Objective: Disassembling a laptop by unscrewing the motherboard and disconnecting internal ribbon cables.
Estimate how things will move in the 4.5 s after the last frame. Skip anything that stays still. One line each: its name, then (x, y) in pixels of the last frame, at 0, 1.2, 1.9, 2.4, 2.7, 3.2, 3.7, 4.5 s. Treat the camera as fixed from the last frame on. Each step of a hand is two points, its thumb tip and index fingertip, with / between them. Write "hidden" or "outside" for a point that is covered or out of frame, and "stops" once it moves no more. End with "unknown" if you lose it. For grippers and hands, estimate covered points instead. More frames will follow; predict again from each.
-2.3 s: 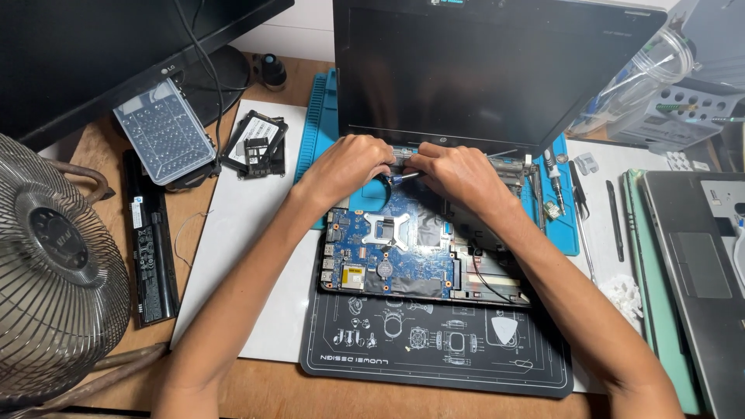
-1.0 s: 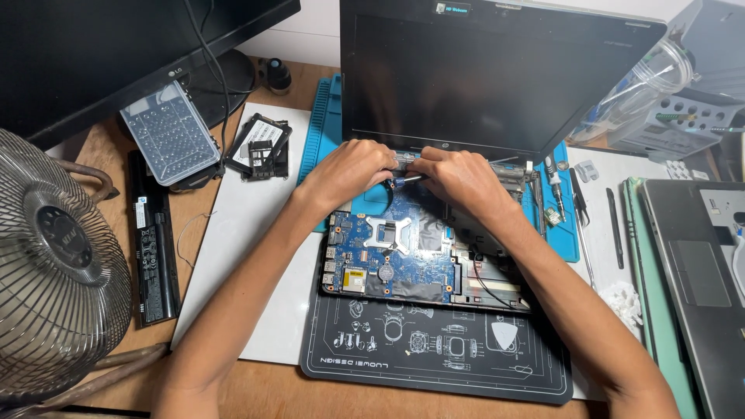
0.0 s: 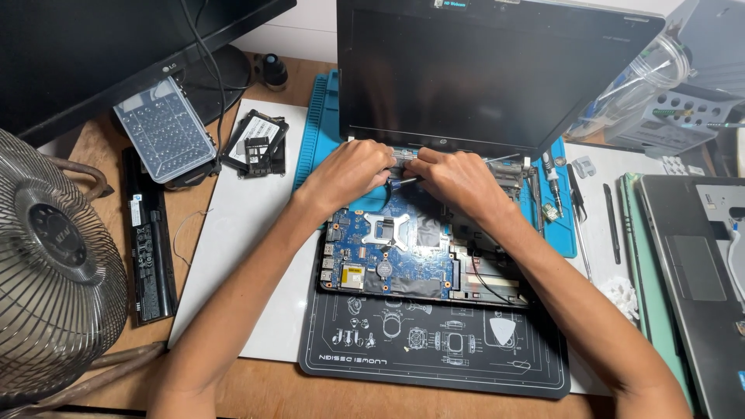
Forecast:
blue-capped screwdriver: (414, 179) (413, 181) (421, 170) (413, 174) (412, 180) (415, 173) (440, 155) (427, 164)
right hand: (427, 178)/(416, 172) (426, 184)/(416, 175) (420, 177)/(413, 171) (424, 179)/(413, 170) (430, 180)/(414, 173) (420, 182)/(412, 169) (428, 161)/(426, 153) (422, 174)/(416, 166)

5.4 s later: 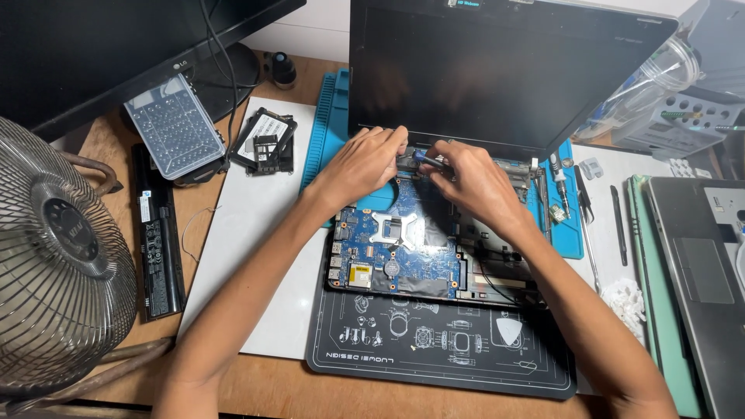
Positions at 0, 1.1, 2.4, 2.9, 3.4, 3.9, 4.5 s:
blue-capped screwdriver: (438, 164) (510, 162) (465, 180) (467, 193) (477, 193) (466, 196) (493, 184)
thick black display cable: (395, 183) (379, 175) stops
left hand: (390, 157)/(405, 139) (333, 186)/(336, 187) (344, 225)/(358, 218) (344, 227)/(359, 221) (348, 226)/(361, 220) stops
right hand: (431, 174)/(427, 163) (509, 169)/(513, 173) (471, 193)/(462, 178) (462, 203)/(449, 193) (474, 208)/(471, 203) (470, 205)/(469, 207) (492, 212)/(495, 199)

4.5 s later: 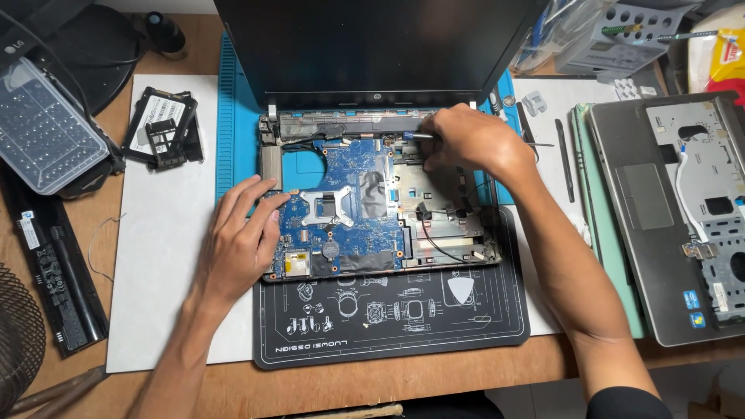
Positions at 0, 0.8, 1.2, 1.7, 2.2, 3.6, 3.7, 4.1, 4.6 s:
blue-capped screwdriver: (428, 137) (432, 128) (452, 117) (408, 144) (400, 150) (406, 145) stops
left hand: (274, 213)/(289, 200) (275, 214)/(289, 202) (276, 217)/(286, 197) (280, 216)/(289, 203) (287, 220)/(294, 201) (254, 207)/(261, 185) (255, 207)/(261, 185) (254, 207)/(260, 185) (256, 214)/(261, 200)
right hand: (431, 169)/(434, 154) (422, 142)/(420, 138) (415, 121)/(428, 125) (405, 159)/(402, 161) (397, 163)/(400, 171) (383, 162)/(405, 174) (382, 163)/(404, 175) stops

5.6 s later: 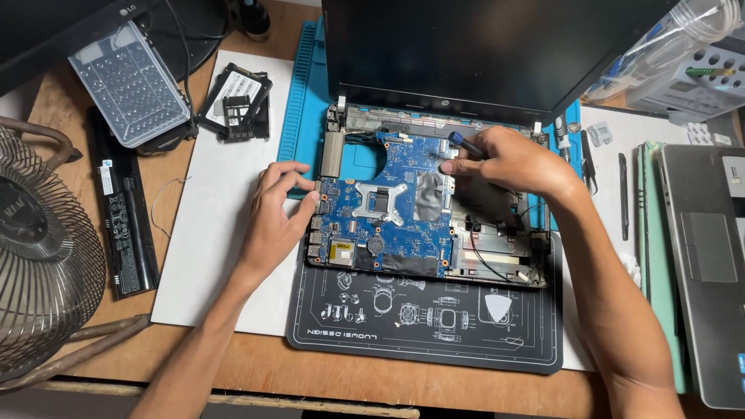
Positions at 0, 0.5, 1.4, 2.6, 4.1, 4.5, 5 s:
blue-capped screwdriver: (473, 149) (473, 149) (470, 145) (471, 143) (580, 112) (593, 146) (616, 220)
blue laptop motherboard: (388, 213) (386, 212) (387, 210) (373, 207) (367, 211) stops
left hand: (312, 196)/(314, 196) (312, 196)/(313, 192) (313, 203)/(313, 187) (299, 210)/(311, 163) (312, 199)/(310, 199) (310, 199)/(303, 195) (313, 199)/(299, 185)
right hand: (447, 168)/(465, 185) (447, 170)/(465, 178) (444, 163)/(447, 160) (439, 154)/(438, 151) (542, 113)/(576, 115) (584, 162)/(595, 170) (516, 183)/(522, 180)

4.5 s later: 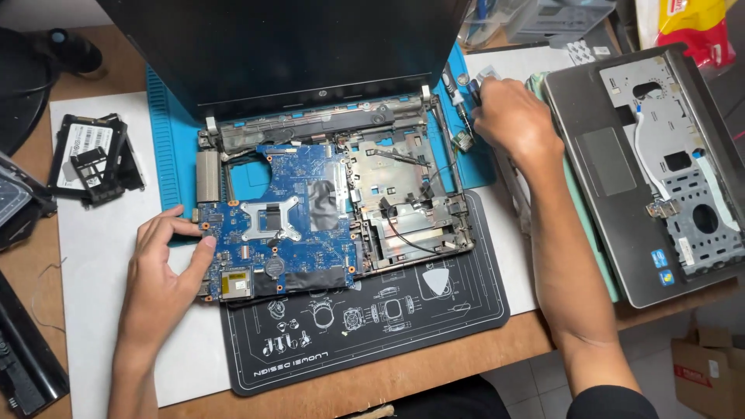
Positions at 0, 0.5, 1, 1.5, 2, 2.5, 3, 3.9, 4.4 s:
blue-capped screwdriver: (478, 99) (507, 173) stops
thin black internal cable: (396, 157) (393, 157) (392, 131) (386, 128) (392, 123) (393, 123) (386, 120) (379, 126) (378, 127)
left hand: (207, 241)/(200, 239) (210, 240)/(189, 230) (211, 210)/(192, 193) (358, 147)/(365, 128) (361, 129)/(366, 128) (364, 122)/(368, 122) (354, 111)/(362, 131) (346, 118)/(352, 136) (346, 113)/(352, 131)
right hand: (479, 114)/(491, 119) (416, 157)/(422, 152) (421, 139)/(426, 137) (411, 141)/(412, 120) (428, 127)/(419, 108) (419, 119)/(417, 115) (410, 126)/(404, 112) (405, 133)/(401, 123) (405, 135)/(401, 126)

